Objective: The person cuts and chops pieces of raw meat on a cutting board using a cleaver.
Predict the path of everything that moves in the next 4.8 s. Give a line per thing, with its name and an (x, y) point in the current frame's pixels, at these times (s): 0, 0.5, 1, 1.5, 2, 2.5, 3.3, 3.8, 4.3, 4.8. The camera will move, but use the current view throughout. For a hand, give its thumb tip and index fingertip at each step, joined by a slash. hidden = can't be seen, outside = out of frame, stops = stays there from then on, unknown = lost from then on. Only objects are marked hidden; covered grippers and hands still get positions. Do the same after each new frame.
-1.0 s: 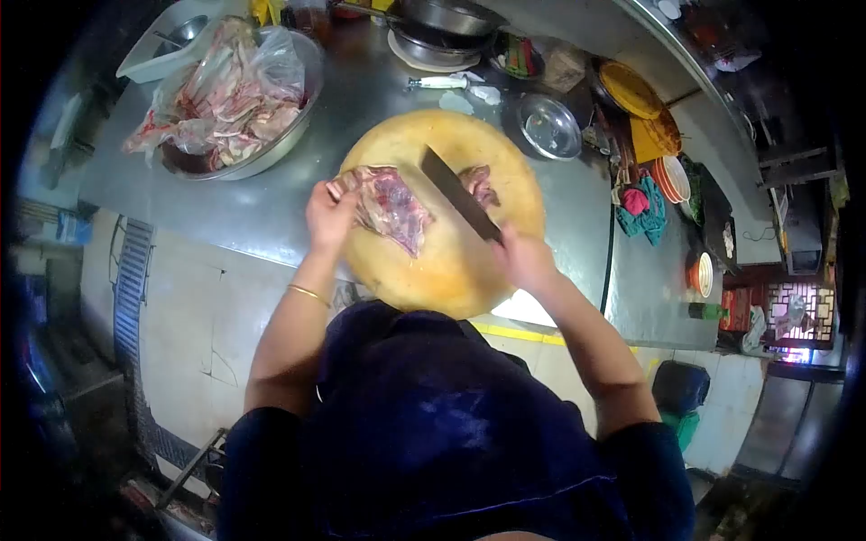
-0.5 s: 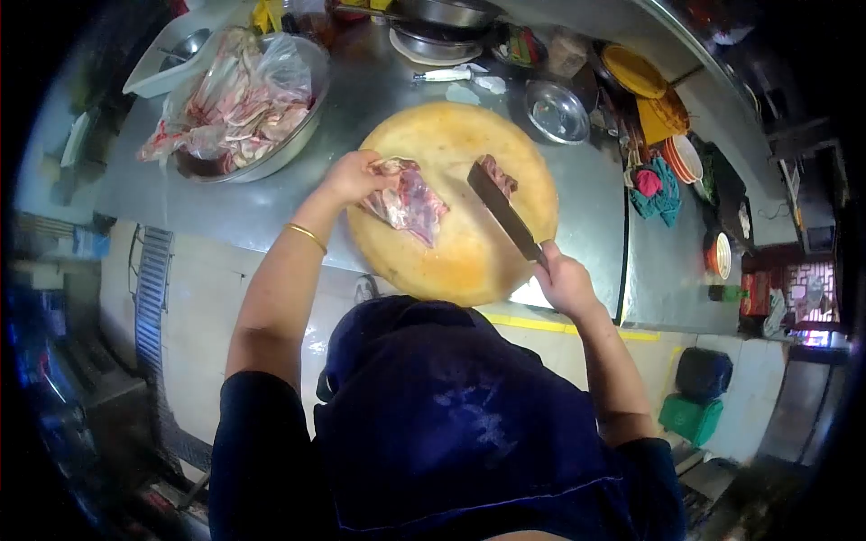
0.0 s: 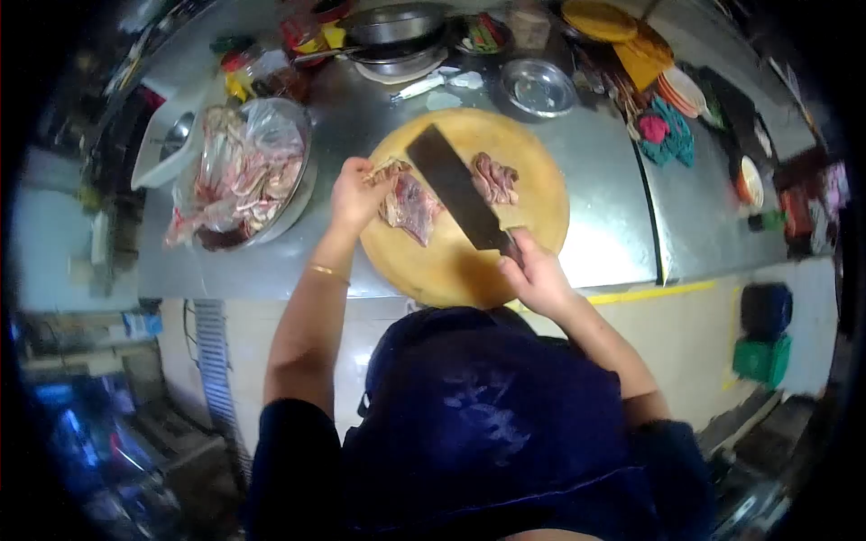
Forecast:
dark steel cleaver: (457, 189) (426, 170) (408, 173) (411, 164) (406, 197) (428, 219) (492, 166) (408, 182) (394, 193) (513, 223)
large raw meat piece with bone: (409, 203) (415, 213) (417, 229) (403, 223) (396, 224) (383, 226) (423, 196) (412, 228) (423, 223) (468, 217)
left hand: (386, 179)/(369, 170) (394, 196)/(390, 182) (409, 209)/(417, 201) (386, 191)/(384, 179) (366, 197)/(361, 183) (340, 214)/(336, 207) (383, 200)/(379, 196) (393, 236)/(386, 244) (398, 246)/(389, 245) (411, 179)/(403, 177)
right hand: (502, 260)/(508, 237) (465, 220)/(472, 208) (445, 197)/(449, 186) (447, 196)/(459, 199) (453, 229)/(458, 216) (483, 256)/(483, 239) (522, 213)/(525, 202) (460, 229)/(458, 203) (436, 236)/(441, 217) (529, 293)/(537, 283)

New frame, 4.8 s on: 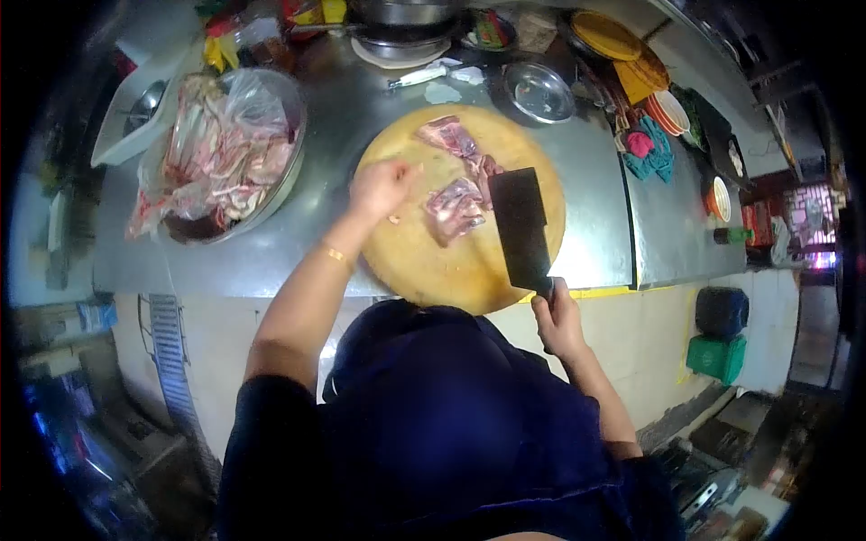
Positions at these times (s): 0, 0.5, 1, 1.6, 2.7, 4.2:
dark steel cleaver: (521, 230) (486, 225) (464, 149) (598, 38) (573, 236) (456, 155)
smaller red raw meat strip: (448, 137) (450, 149) (413, 209) (412, 210) (427, 233) (413, 198)
left hand: (419, 175)/(406, 172) (441, 133)/(434, 133) (384, 220)/(381, 212) (394, 249)/(394, 237) (499, 183)/(510, 178) (391, 241)/(402, 225)
right hand: (534, 299)/(541, 289) (512, 283)/(521, 270) (499, 254)/(511, 223) (501, 185)/(514, 146) (572, 300)/(581, 288) (490, 221)/(497, 197)

